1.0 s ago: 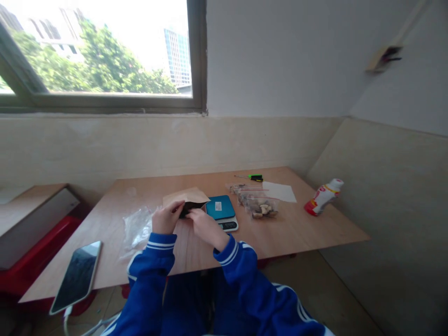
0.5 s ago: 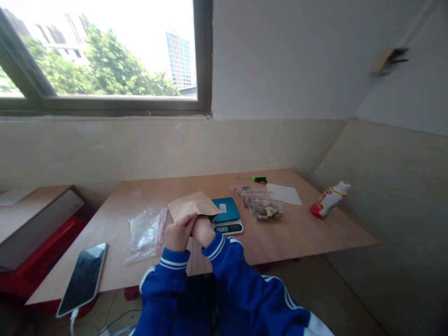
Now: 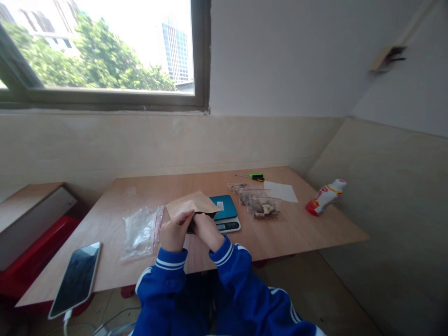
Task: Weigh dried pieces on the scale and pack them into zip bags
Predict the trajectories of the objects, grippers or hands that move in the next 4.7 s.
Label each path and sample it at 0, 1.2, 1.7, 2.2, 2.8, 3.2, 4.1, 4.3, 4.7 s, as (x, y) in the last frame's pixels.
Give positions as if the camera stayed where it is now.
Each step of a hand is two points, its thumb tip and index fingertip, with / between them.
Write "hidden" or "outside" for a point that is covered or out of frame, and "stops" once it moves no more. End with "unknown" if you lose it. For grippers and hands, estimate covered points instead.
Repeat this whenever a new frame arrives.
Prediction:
left hand: (191, 216)/(192, 212) (181, 212)/(180, 209) (190, 226)/(190, 222) (188, 222)/(188, 218) (186, 219)/(187, 216) (189, 212)/(190, 209) (183, 211)/(182, 208) (182, 211)/(182, 208) (186, 212)/(186, 209)
right hand: (192, 219)/(188, 218) (212, 218)/(195, 222) unknown

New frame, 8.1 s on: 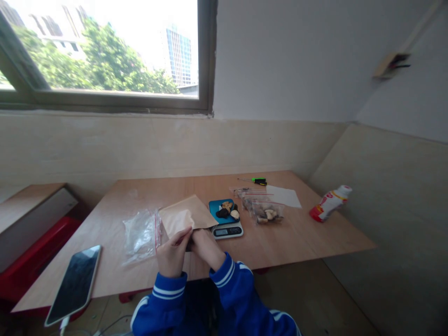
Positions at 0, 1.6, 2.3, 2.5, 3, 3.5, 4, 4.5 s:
left hand: (190, 233)/(190, 228) (188, 230)/(189, 227) (189, 220)/(188, 217) (188, 218)/(187, 216) (188, 229)/(188, 225) (190, 233)/(191, 230) (190, 243)/(194, 239) (188, 242)/(191, 239)

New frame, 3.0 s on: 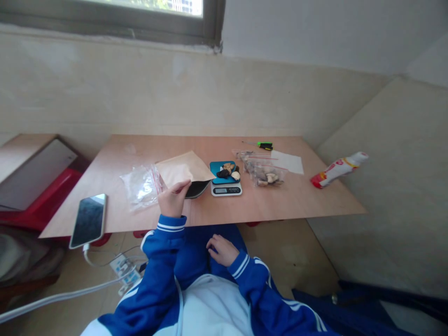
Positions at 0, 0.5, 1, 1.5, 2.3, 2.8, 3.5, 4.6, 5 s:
clear zip bag with red seal: hidden hidden hidden hidden hidden hidden (143, 185) (200, 182) (197, 191)
left hand: (189, 184)/(188, 181) (191, 188)/(191, 185) (191, 197)/(194, 194) (188, 196)/(191, 194) (180, 194)/(184, 187) (150, 201)/(151, 198) (154, 199)/(155, 200) (207, 202)/(211, 204) (200, 195)/(201, 207)
right hand: (212, 250)/(208, 248) (212, 243)/(209, 244) (203, 254)/(203, 246) (208, 253)/(209, 248) (216, 164)/(216, 162) (229, 195)/(224, 196) (201, 219)/(195, 222) (217, 188)/(213, 192) (206, 197)/(211, 203)

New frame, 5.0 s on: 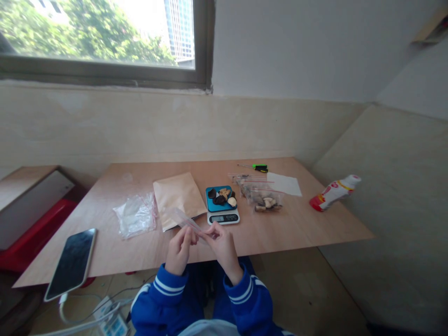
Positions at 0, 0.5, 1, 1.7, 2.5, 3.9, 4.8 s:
clear zip bag with red seal: (189, 225) (208, 218) (211, 214) (209, 218) (204, 229) (201, 227) (190, 224)
bunch of tan dried slices: (225, 193) (225, 193) (225, 193) (225, 193) (225, 193) hidden (189, 211)
flat black dried slice: (220, 201) (220, 201) (220, 201) (220, 201) (220, 201) (227, 185) (199, 241)
left hand: (192, 229)/(193, 243) (192, 228)/(191, 241) (205, 225)/(200, 213) (196, 227)/(197, 231) (196, 219)/(199, 221) (189, 221)/(191, 228) (170, 222)/(176, 224)
right hand: (198, 231)/(205, 237) (224, 214)/(226, 223) (217, 219)/(219, 228) (223, 218)/(226, 230) (230, 197)/(237, 186) (225, 192)/(225, 185) (209, 198)/(206, 193)

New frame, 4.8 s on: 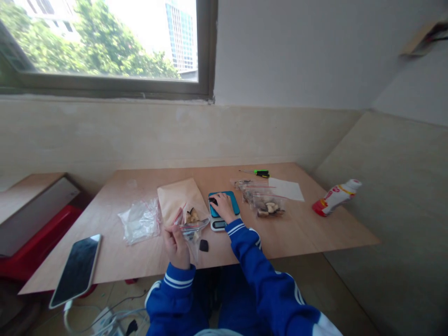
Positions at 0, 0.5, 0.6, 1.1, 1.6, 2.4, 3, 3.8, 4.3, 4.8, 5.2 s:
clear zip bag with red seal: (194, 229) (194, 231) (194, 231) (195, 232) (223, 222) (200, 225) (199, 224) (215, 243) (217, 246) stops
bunch of tan dried slices: (192, 217) (194, 217) (192, 217) (193, 221) (220, 218) hidden hidden hidden hidden hidden hidden
flat black dried slice: (204, 245) (204, 245) (204, 245) (209, 242) (206, 239) (199, 232) (193, 234) (211, 253) (212, 257) (215, 254) (216, 254)
left hand: (176, 227)/(180, 229) (178, 228)/(183, 225) (175, 228)/(180, 229) (177, 232)/(181, 234) (208, 222)/(211, 224) (173, 237)/(177, 251) (179, 218)/(184, 220) (189, 228)/(193, 235) (190, 234)/(191, 240) (197, 233)/(196, 237) (203, 235)/(203, 236)
right hand: (211, 203)/(209, 199) (215, 202)/(210, 194) (219, 204)/(215, 203) (209, 247)/(210, 239) (236, 209)/(236, 195) (219, 211)/(212, 205) (220, 210)/(217, 211) (243, 225)/(235, 225) (245, 232)/(237, 237) (236, 231)/(231, 232) (236, 231)/(233, 230)

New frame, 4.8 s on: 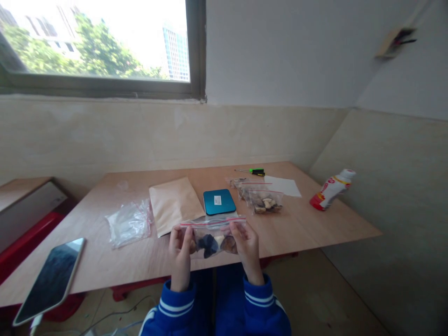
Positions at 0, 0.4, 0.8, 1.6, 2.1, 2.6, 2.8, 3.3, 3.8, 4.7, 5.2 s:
clear zip bag with red seal: (214, 238) (215, 239) (208, 242) (212, 242) (213, 241) (211, 247) (210, 244) (208, 232) (206, 235) (207, 246) (207, 248)
flat black dried slice: (208, 245) (209, 245) (203, 246) (205, 247) (209, 245) (211, 251) (209, 248) (209, 236) (205, 240) (202, 251) (200, 254)
round white dried slice: (219, 240) (220, 241) (214, 242) (217, 244) (220, 241) hidden hidden hidden (213, 235) (212, 246) (211, 250)
left hand: (189, 226)/(189, 232) (195, 228)/(196, 231) (189, 233)/(189, 236) (198, 235)/(200, 234) (200, 235)/(199, 235) (200, 239)/(200, 237) (201, 234)/(201, 232) (198, 228)/(198, 225) (196, 227)/(198, 227) (191, 237)/(192, 237) (183, 236)/(183, 241)
right hand: (231, 222)/(226, 225) (232, 223)/(228, 224) (228, 230)/(225, 231) (227, 232)/(226, 235) (225, 231)/(223, 226) (215, 229)/(210, 238) (212, 228)/(207, 232) (212, 221)/(208, 226) (210, 226)/(207, 227) (220, 231)/(218, 243) (228, 234)/(226, 248)

